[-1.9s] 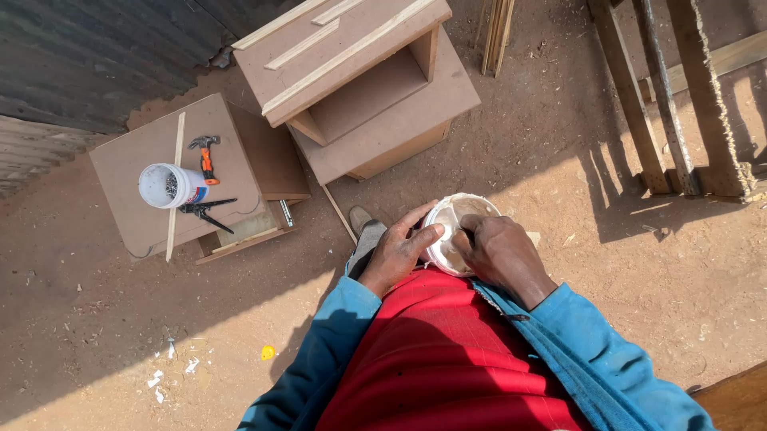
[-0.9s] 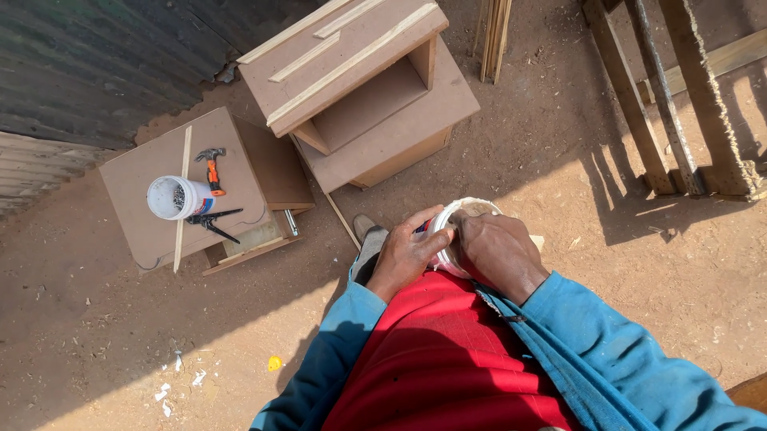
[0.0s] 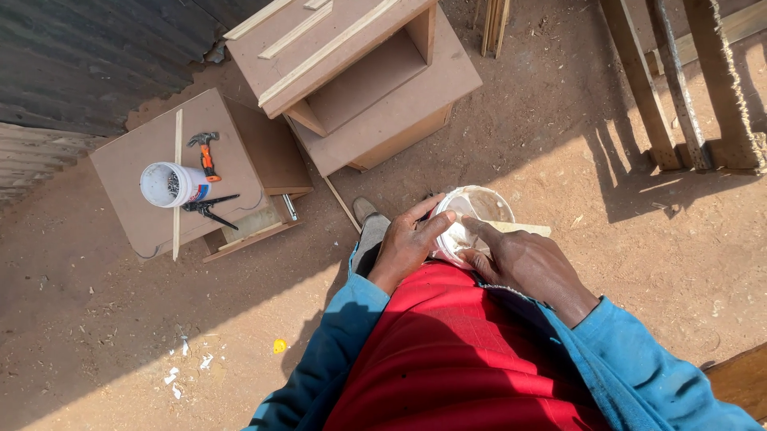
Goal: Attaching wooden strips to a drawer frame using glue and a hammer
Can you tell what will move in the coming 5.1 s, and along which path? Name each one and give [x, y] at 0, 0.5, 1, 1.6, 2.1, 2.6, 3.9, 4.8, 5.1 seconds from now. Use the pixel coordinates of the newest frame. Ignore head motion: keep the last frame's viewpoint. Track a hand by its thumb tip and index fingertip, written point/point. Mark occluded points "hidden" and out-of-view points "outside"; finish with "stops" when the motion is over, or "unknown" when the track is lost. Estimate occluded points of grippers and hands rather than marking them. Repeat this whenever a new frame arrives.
white plastic glue tub: [472, 225] [468, 228] [480, 238] [489, 232] [487, 223] [482, 227] [496, 227] [487, 229] [498, 232]
flat wooden glue spreader: [514, 229] hidden hidden hidden hidden hidden [542, 241] [530, 239] [537, 246]
glue-crusted clear plastic film: [470, 223] [471, 231] [485, 241] [495, 231] [501, 220] [499, 236] [524, 208] [512, 228] [519, 234]
left hand: [452, 215]/[442, 196] [463, 219]/[447, 194] [481, 217]/[463, 200] [485, 206]/[470, 197] [488, 208]/[462, 187] [490, 210]/[461, 188] [490, 240]/[482, 187] [512, 254]/[473, 187] [510, 229]/[498, 194]
right hand: [466, 243]/[473, 226] [490, 222]/[465, 216] [499, 222]/[503, 226] [507, 249]/[512, 248] [509, 200]/[520, 195] [495, 193]/[496, 186] [585, 190]/[580, 175] [525, 206]/[519, 205] [532, 200]/[526, 199]

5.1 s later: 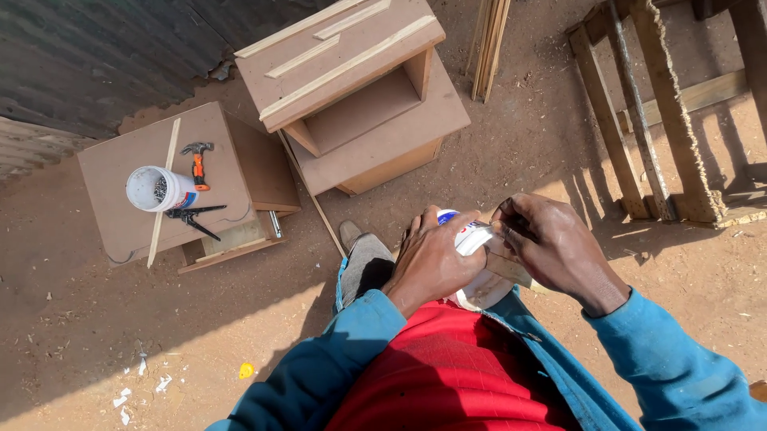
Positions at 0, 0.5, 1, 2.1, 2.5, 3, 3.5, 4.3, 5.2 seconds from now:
white plastic glue tub: [475, 254] [474, 256] [463, 252] [464, 241] [470, 240] [465, 231] [469, 235] [480, 231] [481, 218]
flat wooden glue spreader: [511, 269] [484, 252] [473, 248] [525, 215] [530, 216] [523, 204] [527, 210] [548, 206] [541, 197]
glue-crusted clear plastic film: [494, 256] [487, 239] [465, 250] [460, 251] [468, 247] [463, 231] [470, 234] [481, 242] [483, 221]
left hand: [486, 251]/[477, 219] [463, 241]/[458, 215] [447, 235]/[453, 216] [452, 246]/[457, 201] [456, 237]/[462, 209] [450, 230]/[455, 202] [456, 239]/[457, 198] [476, 232]/[469, 196] [472, 218]/[465, 187]
right hand: [507, 225]/[502, 224] [509, 231]/[506, 230] [486, 253]/[483, 250] [459, 217]/[460, 241] [478, 223]/[478, 245] [464, 217]/[470, 226] [472, 208]/[466, 219] [497, 206]/[496, 225] [494, 192]/[488, 199]

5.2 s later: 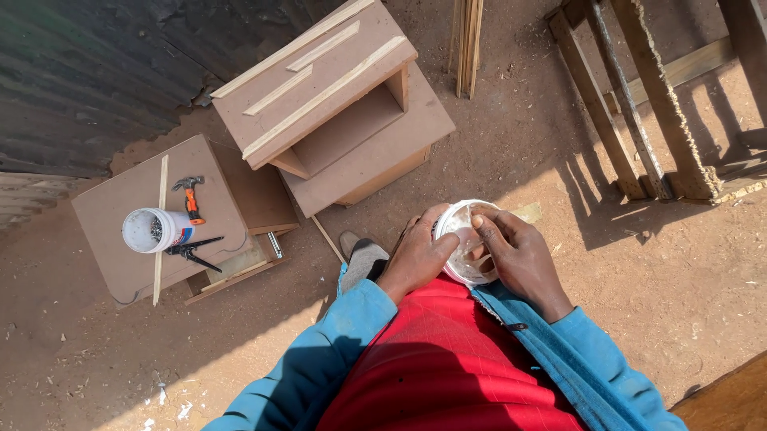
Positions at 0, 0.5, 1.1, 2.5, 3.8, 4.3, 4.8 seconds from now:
white plastic glue tub: [466, 241] [457, 253] [452, 259] [458, 262] [455, 263] [458, 270] [464, 268]
flat wooden glue spreader: [523, 215] [521, 227] [504, 254] [493, 211] [492, 227] hidden hidden
glue-crusted clear plastic film: [469, 243] [459, 260] [451, 264] [463, 272] [462, 271] [478, 279] [487, 282]
left hand: [456, 244]/[449, 208] [448, 250]/[443, 218] [429, 251]/[434, 225] [457, 260]/[440, 227] [449, 268]/[432, 225] [465, 276]/[439, 230] [469, 291]/[455, 224]
right hand: [475, 216]/[472, 219] [469, 228]/[464, 249] [468, 267]/[480, 289] [469, 231]/[478, 250] [461, 262]/[483, 252] [487, 244]/[491, 232] [501, 256]/[507, 256]

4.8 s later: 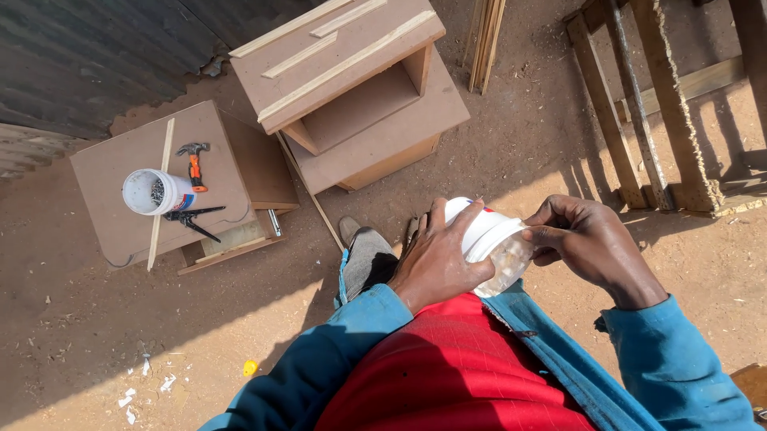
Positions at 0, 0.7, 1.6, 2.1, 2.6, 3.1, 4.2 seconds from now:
white plastic glue tub: [485, 243] [492, 244] [480, 226] [466, 230] [458, 232] [453, 240] [467, 241]
glue-crusted clear plastic film: [506, 261] [506, 259] [502, 240] [478, 238] [469, 257] [463, 244] [475, 247]
left hand: [490, 266]/[479, 200] [479, 257]/[485, 200] [487, 239]/[474, 186] [462, 244]/[452, 187] [456, 249]/[447, 197] [431, 224]/[435, 207] [464, 244]/[442, 203]
right hand: [522, 236]/[529, 235] [541, 230]/[537, 236] [533, 240]/[512, 208] [480, 245]/[483, 227] [477, 232]/[486, 249] [487, 248]/[498, 272] [491, 232]/[498, 233]

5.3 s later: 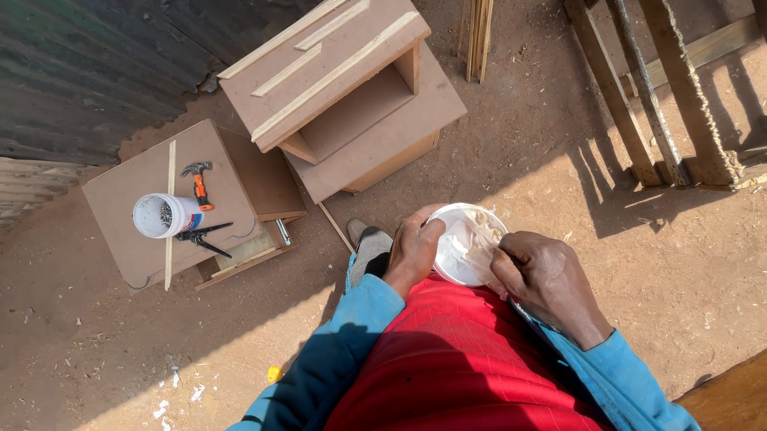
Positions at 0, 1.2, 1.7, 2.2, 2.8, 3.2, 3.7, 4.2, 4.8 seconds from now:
flat wooden glue spreader: hidden [547, 290] [557, 290] [546, 316] [554, 283] [558, 263] [564, 239] hidden hidden
glue-crusted clear plastic film: [481, 243] [505, 255] [512, 254] [513, 273] [476, 248] [475, 248] [467, 236] [473, 248] [468, 254]
left hand: [444, 226]/[452, 208] [464, 254]/[463, 204] [449, 254]/[452, 208] [479, 251]/[473, 199] [451, 228]/[447, 213] [439, 223]/[441, 216] [448, 235]/[439, 211] [448, 228]/[442, 205] [453, 229]/[444, 215]
right hand: [497, 255]/[510, 272] [514, 227]/[507, 226] [544, 226]/[544, 218] [533, 248]/[532, 246] [493, 251]/[491, 255] [488, 282]/[486, 287] [478, 260]/[475, 255] [492, 247]/[484, 237] [485, 244]/[487, 248]

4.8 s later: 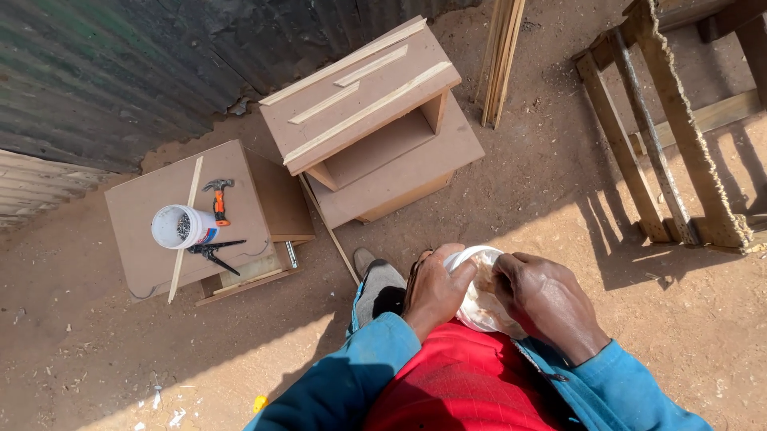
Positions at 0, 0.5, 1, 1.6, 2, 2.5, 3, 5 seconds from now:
white plastic glue tub: [478, 286] [474, 274] [475, 247] [464, 231] [451, 229] [419, 215] [486, 213] [445, 222]
flat wooden glue spreader: hidden [476, 290] [495, 286] [482, 246] [496, 246] [664, 211] [548, 228] outside
glue-crusted clear plastic film: [487, 290] [477, 290] [467, 263] [473, 240] [461, 241] [427, 218] [496, 227] [688, 209]
left hand: [473, 263]/[463, 249] [457, 245]/[452, 244] [447, 231]/[450, 204] [438, 218]/[430, 193] [429, 217]/[418, 197] [394, 206]/[400, 197] [466, 210]/[453, 170] [422, 208]/[424, 193]
right hand: [504, 281]/[506, 285] [497, 303]/[506, 311] [510, 289]/[504, 277] [505, 278]/[505, 261] [532, 269]/[532, 258] [734, 216]/[713, 230] [507, 239]/[546, 223] outside

